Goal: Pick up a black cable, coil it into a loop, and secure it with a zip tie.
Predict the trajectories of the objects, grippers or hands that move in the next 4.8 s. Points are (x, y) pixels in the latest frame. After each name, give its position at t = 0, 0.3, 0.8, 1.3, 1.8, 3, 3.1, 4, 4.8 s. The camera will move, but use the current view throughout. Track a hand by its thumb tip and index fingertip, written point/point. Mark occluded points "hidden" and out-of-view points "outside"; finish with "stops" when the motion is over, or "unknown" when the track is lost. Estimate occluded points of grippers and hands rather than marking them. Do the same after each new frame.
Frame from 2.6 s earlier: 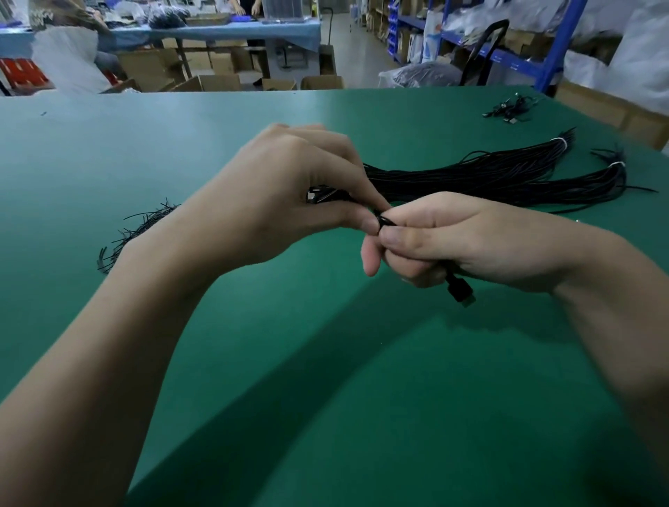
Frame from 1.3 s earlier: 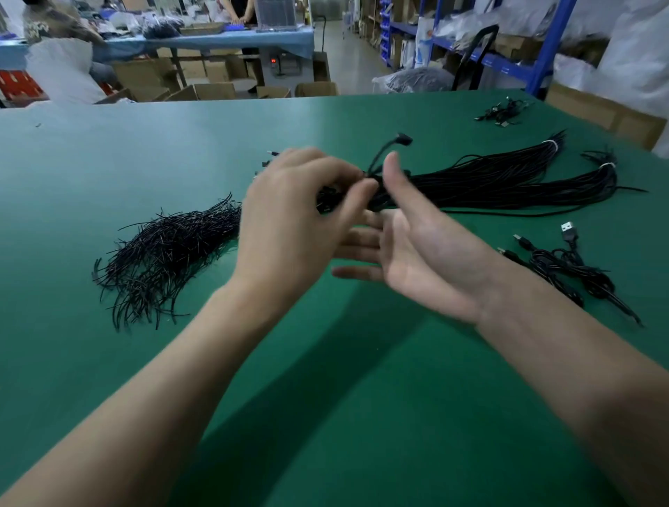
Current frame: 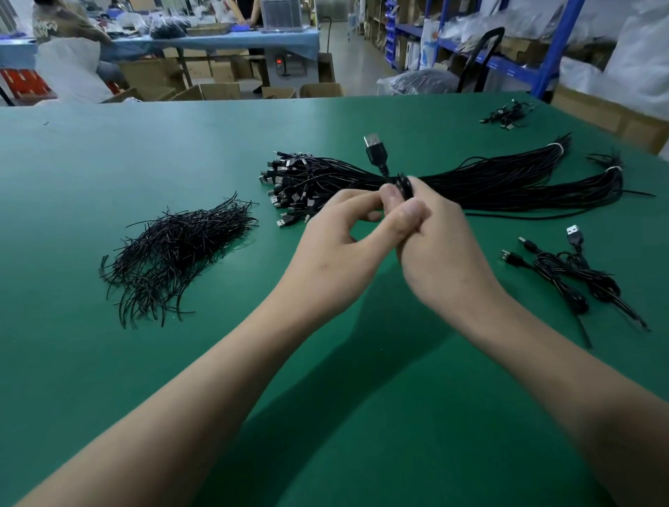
black USB cable: (403, 197) (388, 208) (382, 224) (366, 209) (363, 212) (358, 234) (357, 234) (366, 210) (371, 203)
thin black twist tie: hidden hidden hidden hidden hidden hidden hidden (346, 211) (375, 195)
left hand: (409, 204)/(415, 216) (389, 205)/(402, 199) (372, 199)/(380, 185) (353, 191)/(365, 186) (353, 195)/(364, 192) (185, 284)/(190, 270) (181, 279)/(184, 266) (323, 220)/(345, 211) (338, 208)/(357, 212)
right hand: (383, 183)/(384, 216) (379, 218)/(367, 225) (363, 220)/(367, 237) (358, 212)/(368, 249) (360, 207)/(370, 249) (355, 228)/(361, 261) (355, 226)/(359, 261) (365, 201)/(368, 240) (372, 199)/(373, 235)

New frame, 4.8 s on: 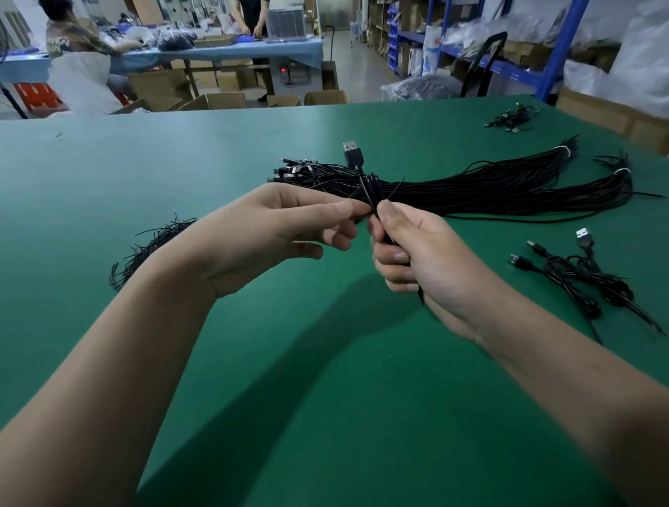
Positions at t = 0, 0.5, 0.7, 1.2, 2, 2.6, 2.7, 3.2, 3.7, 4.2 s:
black USB cable: (378, 209) (376, 204) (372, 204) (366, 217) (358, 220) (369, 223) (376, 223) (393, 194) (389, 215) (392, 195)
thin black twist tie: (383, 201) (376, 195) (374, 196) (375, 220) (367, 202) (375, 209) (380, 207) (402, 205) (390, 197) (397, 206)
left hand: (346, 214)/(364, 218) (355, 209)/(375, 191) (362, 202)/(379, 187) (359, 218)/(364, 232) (352, 199)/(366, 211) (365, 211)/(370, 235) (371, 211)/(373, 237) (381, 199)/(379, 195) (380, 198)/(390, 246) (381, 200)/(372, 194)
right hand: (380, 205)/(381, 240) (379, 194)/(378, 235) (377, 195)/(376, 239) (365, 205)/(373, 245) (362, 220)/(344, 245) (376, 207)/(401, 208) (381, 200)/(405, 209) (405, 182)/(415, 223) (403, 182)/(426, 227) (391, 203)/(415, 226)

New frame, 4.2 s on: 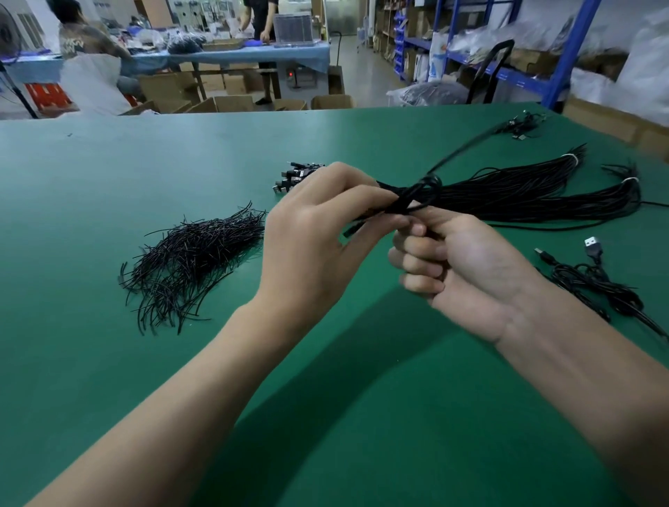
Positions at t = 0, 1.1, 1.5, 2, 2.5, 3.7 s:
black USB cable: (402, 201) (401, 205) (390, 206) (408, 212) (395, 229) (582, 268)
thin black twist tie: (408, 211) (407, 209) (396, 202) (408, 219) (402, 216) hidden
left hand: (392, 205)/(383, 199) (385, 193)/(381, 210) (393, 201)/(392, 230) (398, 207)/(390, 203) (395, 220)/(398, 233) (357, 251)/(363, 255)
right hand: (401, 208)/(425, 231) (411, 199)/(423, 232) (408, 187)/(429, 235) (402, 210)/(428, 234) (408, 193)/(432, 238) (542, 263)/(590, 265)

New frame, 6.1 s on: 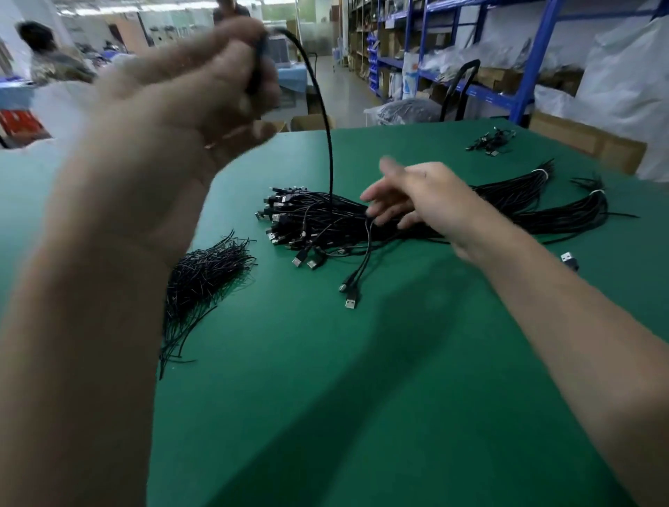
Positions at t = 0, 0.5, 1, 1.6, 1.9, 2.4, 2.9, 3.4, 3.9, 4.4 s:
black USB cable: hidden (400, 195) (428, 246) (389, 215) (434, 162) (428, 219) (429, 179) (446, 212) (416, 221) (457, 194)
right hand: (381, 166)/(363, 206) (389, 200)/(369, 236) (447, 254)/(432, 282) (394, 217)/(436, 280) (465, 118)/(462, 135) (410, 181)/(409, 230) (446, 131)/(440, 162) (430, 165)/(417, 207) (399, 186)/(400, 221) (451, 140)/(420, 152)

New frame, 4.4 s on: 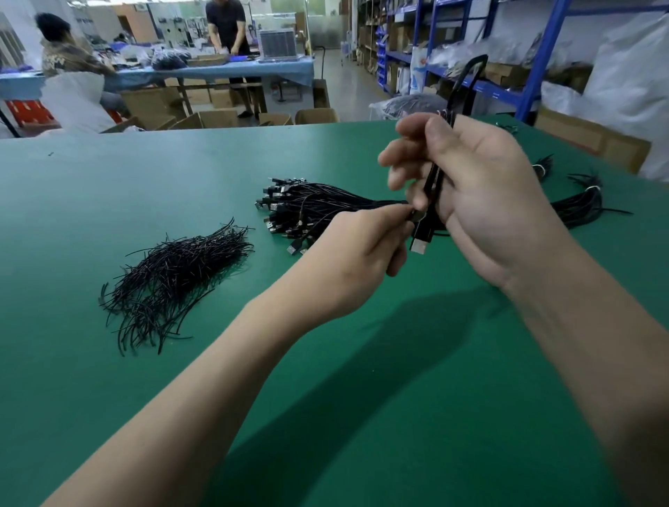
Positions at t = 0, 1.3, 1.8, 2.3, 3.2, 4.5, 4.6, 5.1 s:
black USB cable: (435, 180) (390, 227) (380, 241) (368, 274) (406, 197) (374, 214) (373, 214) (386, 215)
left hand: (396, 228)/(393, 257) (382, 225)/(384, 224) (373, 229)/(371, 233) (369, 251)/(365, 284) (396, 207)/(410, 213) (366, 192)/(385, 199) (363, 188)/(382, 201) (374, 196)/(393, 198)
right hand: (430, 129)/(400, 139) (383, 236)/(392, 276) (370, 228)/(388, 231) (365, 264)/(380, 259) (403, 148)/(363, 188) (354, 219)/(348, 222) (357, 217)/(360, 233) (365, 225)/(375, 246)

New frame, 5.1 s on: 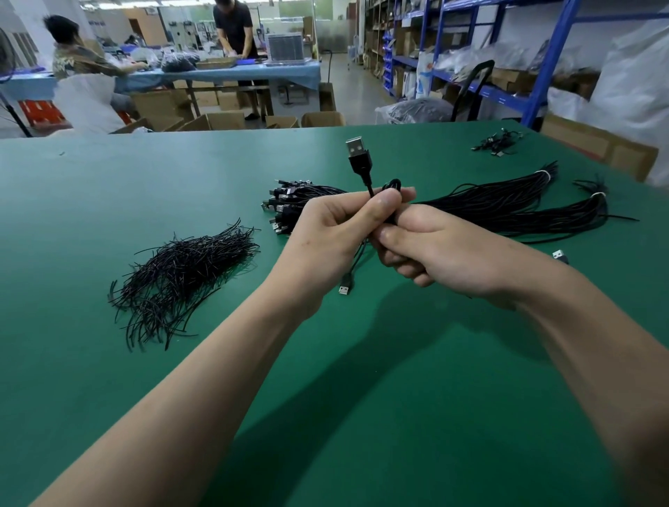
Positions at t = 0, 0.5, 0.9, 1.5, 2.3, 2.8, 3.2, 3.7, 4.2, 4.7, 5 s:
black USB cable: (391, 217) (381, 219) (372, 209) (385, 304) (386, 311) (379, 317) (375, 314) (365, 321) (383, 314) (381, 316) (375, 319)
thin black twist tie: hidden hidden hidden hidden hidden (212, 300) (278, 306) (353, 319) (368, 318) (371, 319) (379, 311)
left hand: (380, 199)/(398, 201) (364, 174)/(392, 194) (364, 185)/(388, 203) (215, 288)/(209, 290) (194, 297)/(196, 298) (200, 291)/(198, 293) (281, 277)/(286, 274) (352, 314)/(358, 305) (362, 333)/(363, 298) (363, 329)/(360, 299) (359, 327)/(352, 296)
right hand: (370, 227)/(380, 248) (380, 204)/(365, 241) (363, 215)/(377, 250) (380, 303)/(389, 337) (379, 315)/(394, 349) (374, 318)/(385, 355) (370, 315)/(385, 351) (360, 326)/(352, 348) (377, 316)/(386, 351) (376, 318)/(383, 352) (370, 321)/(378, 354)

